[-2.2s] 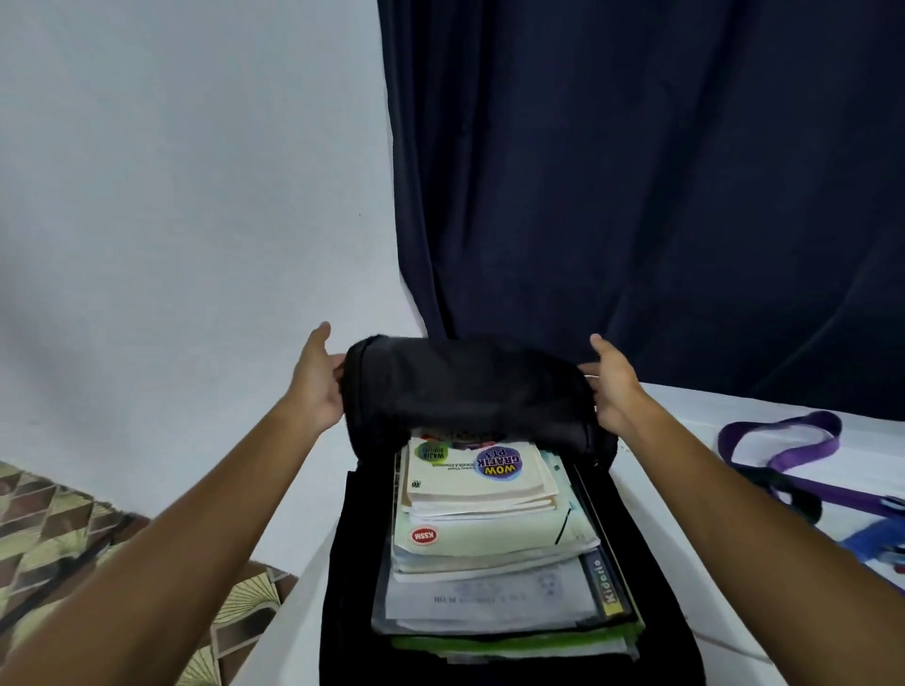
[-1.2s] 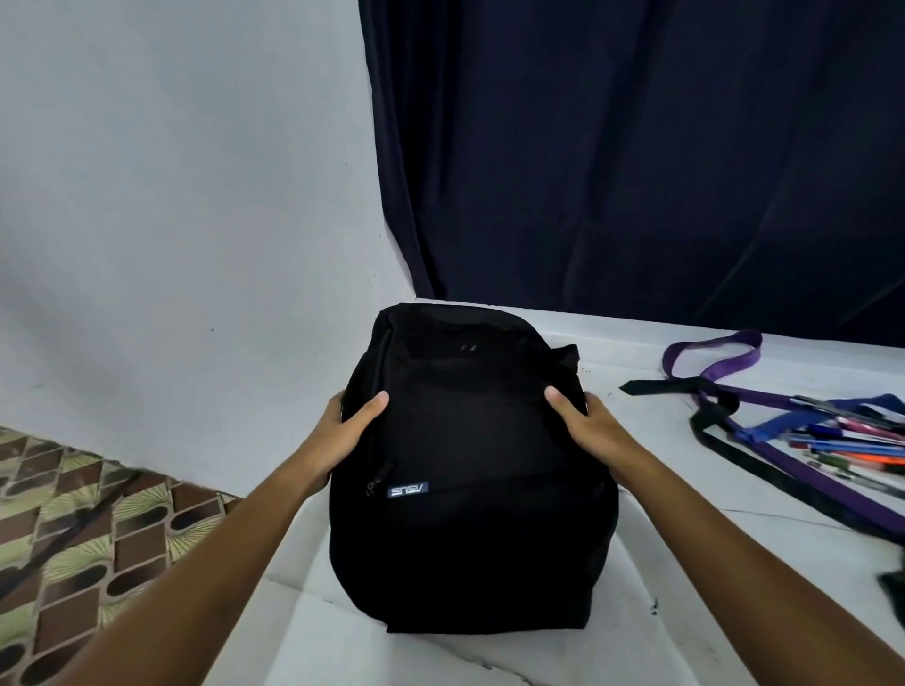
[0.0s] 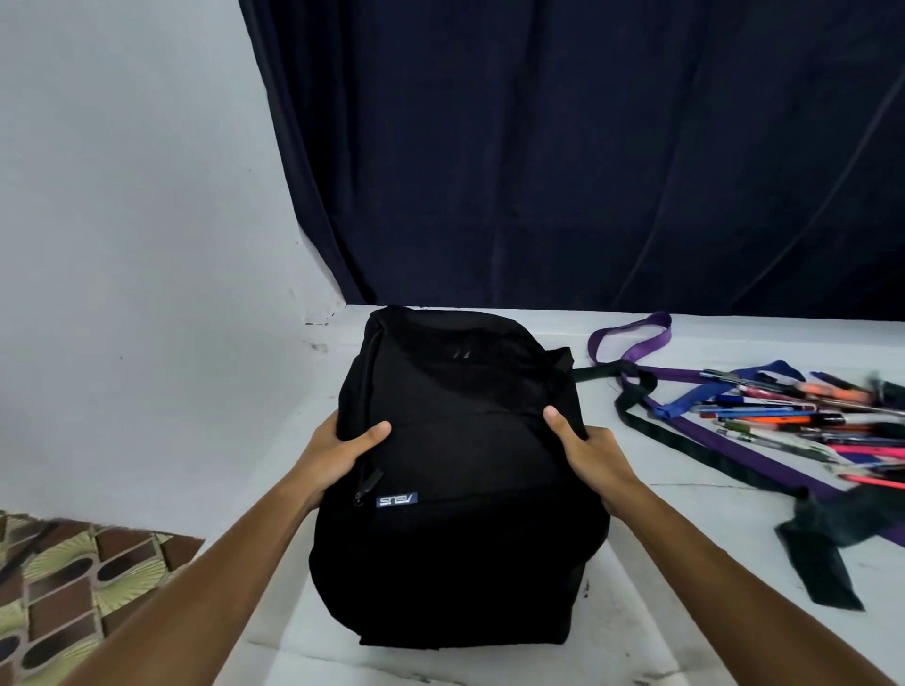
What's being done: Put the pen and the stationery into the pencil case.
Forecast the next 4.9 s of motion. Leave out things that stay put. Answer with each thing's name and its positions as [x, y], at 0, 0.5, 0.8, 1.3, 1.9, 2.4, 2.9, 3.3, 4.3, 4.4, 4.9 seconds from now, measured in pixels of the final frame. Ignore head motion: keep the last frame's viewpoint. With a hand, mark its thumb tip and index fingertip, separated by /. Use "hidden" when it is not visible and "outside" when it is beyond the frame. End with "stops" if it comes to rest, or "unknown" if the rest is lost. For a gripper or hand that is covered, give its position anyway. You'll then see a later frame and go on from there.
black backpack: [460, 481] [478, 485] [721, 440] stops
left hand: [389, 422]/[378, 407] [403, 419]/[366, 396] [483, 378]/[448, 331] outside/[895, 364] outside outside outside outside [886, 511]/[885, 526] [887, 515]/[898, 503] outside/[890, 534]
right hand: [548, 404]/[550, 447] [564, 415]/[566, 454] [629, 412]/[629, 458] outside outside outside outside outside outside outside outside

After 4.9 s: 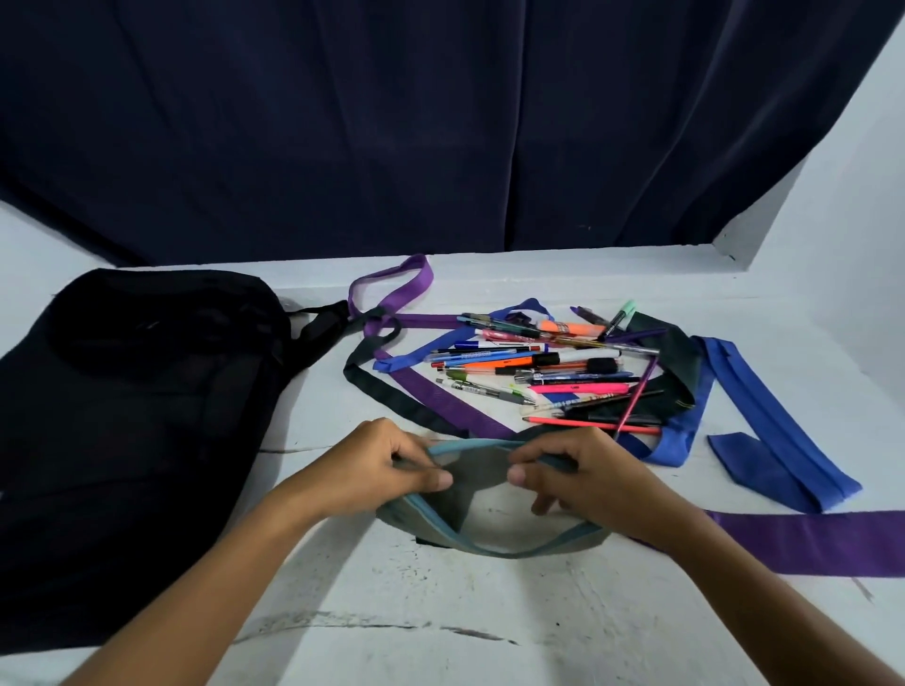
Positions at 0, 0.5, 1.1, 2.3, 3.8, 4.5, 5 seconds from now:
mesh pencil case with blue zipper: [492, 502] [473, 512] [464, 527] [500, 535] [506, 526] [497, 521] [499, 520]
neon red pen: [591, 424] [545, 420] [555, 405] hidden hidden hidden hidden
clear pen with black grip: hidden hidden hidden [583, 415] [583, 415] [575, 412] [534, 364]
left hand: [460, 478]/[447, 489] [436, 502]/[439, 464] [437, 507]/[457, 456] [469, 508]/[489, 455] [464, 518]/[490, 453] [461, 506]/[489, 449] [461, 520]/[487, 453]
right hand: [507, 476]/[500, 471] [539, 411]/[528, 402] [532, 356]/[528, 360] [610, 407]/[630, 437] [575, 394]/[563, 391] [578, 417]/[573, 412] [544, 336]/[539, 334]

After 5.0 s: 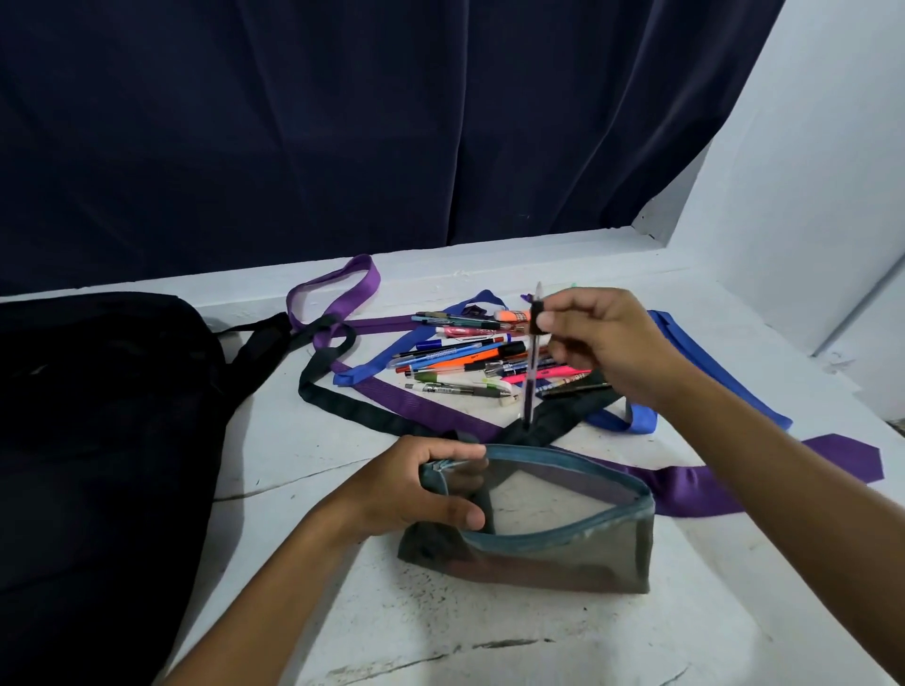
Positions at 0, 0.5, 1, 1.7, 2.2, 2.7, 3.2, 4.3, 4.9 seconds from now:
mesh pencil case with blue zipper: [534, 521] [533, 522] [534, 520] [535, 522] [533, 520] [533, 521] [530, 520] [512, 518] [514, 516]
white pen: [525, 396] [525, 396] [525, 396] [523, 399] [522, 401] [517, 422] hidden hidden hidden
clear gray pen: [458, 389] [458, 389] [458, 389] [458, 389] [458, 389] [458, 389] [458, 389] [447, 360] hidden
left hand: [494, 529]/[491, 452] [496, 527]/[493, 453] [493, 526]/[491, 451] [492, 525]/[490, 455] [495, 522]/[487, 449] [490, 529]/[487, 456] [490, 533]/[489, 458] [463, 516]/[466, 450] [477, 516]/[473, 451]
right hand: [536, 324]/[532, 323] [559, 371]/[552, 379] [547, 370]/[552, 382] [526, 399]/[518, 402] [549, 394]/[544, 396] [514, 420]/[510, 417] [503, 385]/[488, 390] [446, 355]/[447, 369] [492, 441]/[491, 455]

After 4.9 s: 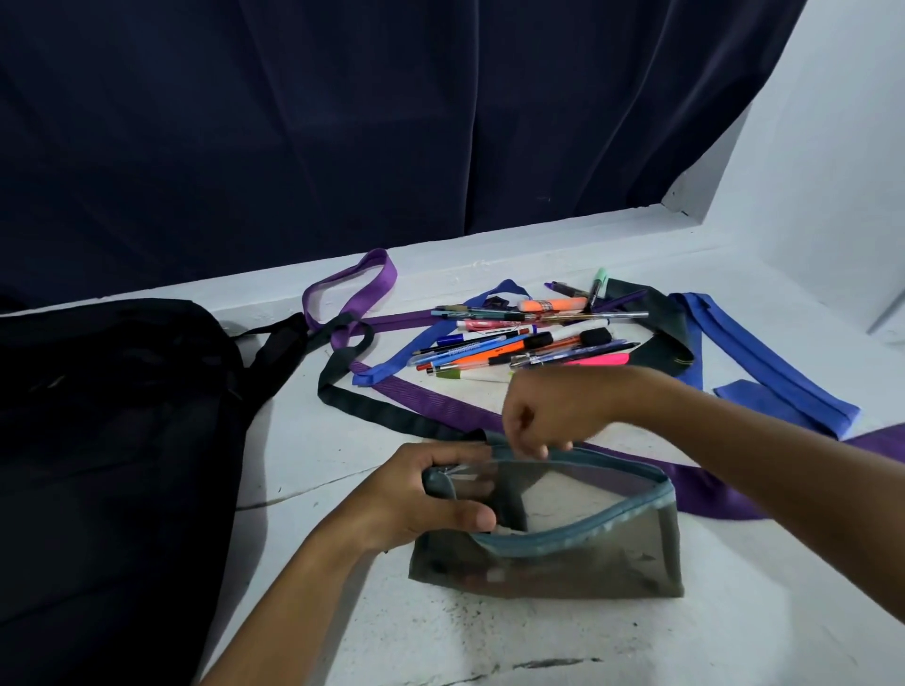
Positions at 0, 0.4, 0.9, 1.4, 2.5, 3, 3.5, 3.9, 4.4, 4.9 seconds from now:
mesh pencil case with blue zipper: [552, 526] [553, 524] [551, 521] [556, 523] [560, 529] [554, 526] [556, 529] [566, 533] [604, 530] [603, 528]
green and white pen: [474, 373] [474, 373] [479, 391] [519, 398] [519, 526] [519, 526] [519, 526] hidden hidden hidden
clear and black gel pen: hidden hidden [478, 380] [478, 380] [478, 380] [466, 406] [544, 446] [617, 547] stops
pink highlighter: [601, 361] [601, 361] [601, 361] [601, 361] [601, 361] [601, 361] [601, 361] [601, 361] [556, 388] [577, 356]
left hand: [511, 527]/[503, 454] [513, 530]/[507, 459] [501, 528]/[504, 454] [506, 534]/[506, 458] [512, 529]/[503, 453] [507, 525]/[504, 454] [514, 527]/[508, 456] [528, 537]/[516, 456] [554, 532]/[540, 451] [554, 532]/[547, 454]
right hand: [523, 442]/[522, 457] [508, 368]/[496, 363] [521, 388]/[517, 390] [529, 402]/[528, 412] [552, 355]/[533, 362] [483, 388]/[464, 383] [516, 427]/[514, 437] [564, 367]/[545, 377] [570, 374]/[566, 381] [558, 339]/[551, 342]

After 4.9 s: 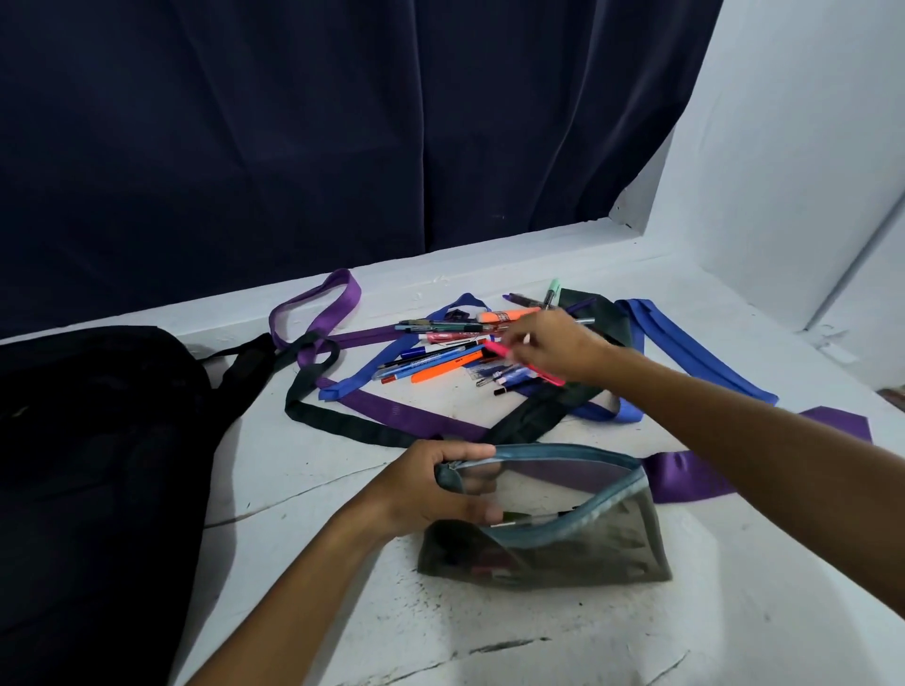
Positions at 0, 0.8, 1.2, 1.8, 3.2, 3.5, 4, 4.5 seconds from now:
mesh pencil case with blue zipper: [546, 518] [549, 517] [548, 516] [550, 521] [552, 503] stops
pink highlighter: [523, 362] [591, 534] [591, 534] [591, 534] hidden hidden hidden hidden
black pencil: [515, 385] [515, 385] [523, 361] [525, 489] hidden hidden hidden hidden
light blue pen: hidden hidden [534, 373] [534, 373] [517, 343] [534, 502] stops
transparent pen: hidden hidden hidden [502, 375] [502, 375] [502, 375] [501, 380] [514, 312]
left hand: [499, 523]/[498, 454] [507, 528]/[500, 455] [496, 523]/[499, 454] [509, 528]/[504, 448] [519, 514]/[509, 440] [522, 511]/[511, 439] [505, 506]/[506, 437] [505, 512]/[504, 439]
right hand: [509, 348]/[504, 350] [555, 379]/[544, 382] [539, 359]/[539, 368] [543, 484]/[549, 488] [517, 322]/[514, 324] [539, 425]/[535, 432] [524, 373]/[513, 370] [513, 309]/[508, 314]

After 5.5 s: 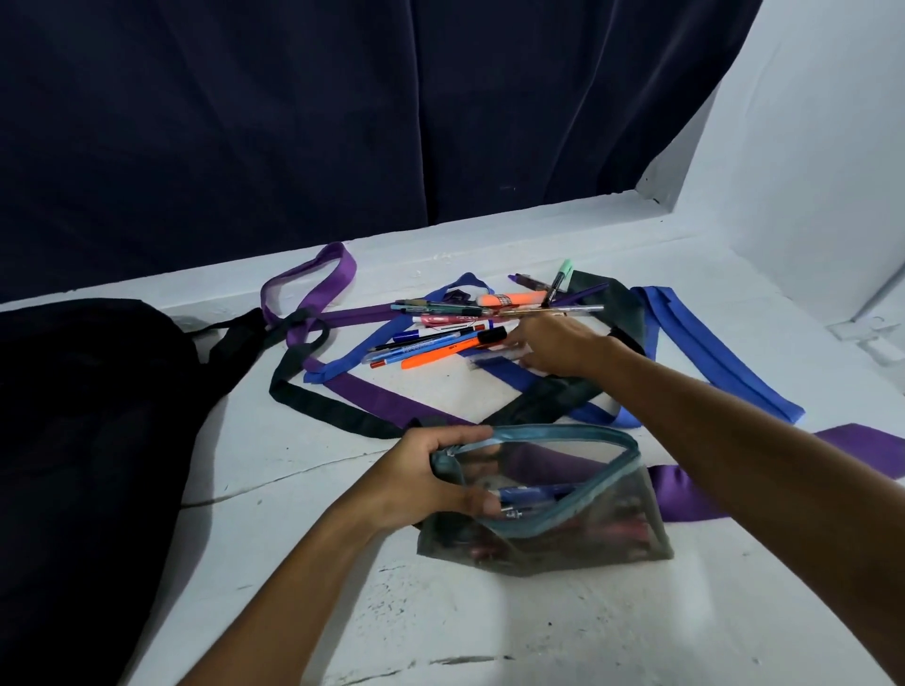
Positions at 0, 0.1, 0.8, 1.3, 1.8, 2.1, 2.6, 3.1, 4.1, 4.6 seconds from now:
mesh pencil case with blue zipper: [547, 501] [561, 495] [606, 497] [605, 495] [594, 467] [554, 397] [545, 394] stops
small clear ruler: [498, 355] [495, 357] [544, 344] hidden hidden hidden hidden hidden hidden hidden
white marker with black cap: [493, 335] [493, 335] [493, 335] [493, 335] [493, 335] [493, 335] [501, 335] [518, 279] [535, 411] [535, 411]
slim orange pen: [524, 337] [524, 337] [524, 337] [524, 337] [524, 337] [524, 337] [524, 337] [524, 337] [534, 323] [534, 397]
left hand: [510, 518]/[498, 432] [526, 514]/[507, 428] [563, 519]/[539, 438] [569, 518]/[536, 440] [552, 475]/[529, 410] [538, 364]/[504, 347] [501, 395]/[501, 365] [498, 409]/[494, 360] stops
right hand: [521, 355]/[503, 343] [519, 355]/[507, 353] [552, 331]/[548, 333] [582, 431]/[579, 443] [629, 435]/[618, 435] [582, 377]/[586, 372] [519, 334]/[501, 324] [509, 273]/[508, 272] [530, 321]/[527, 324] [533, 340]/[526, 344]

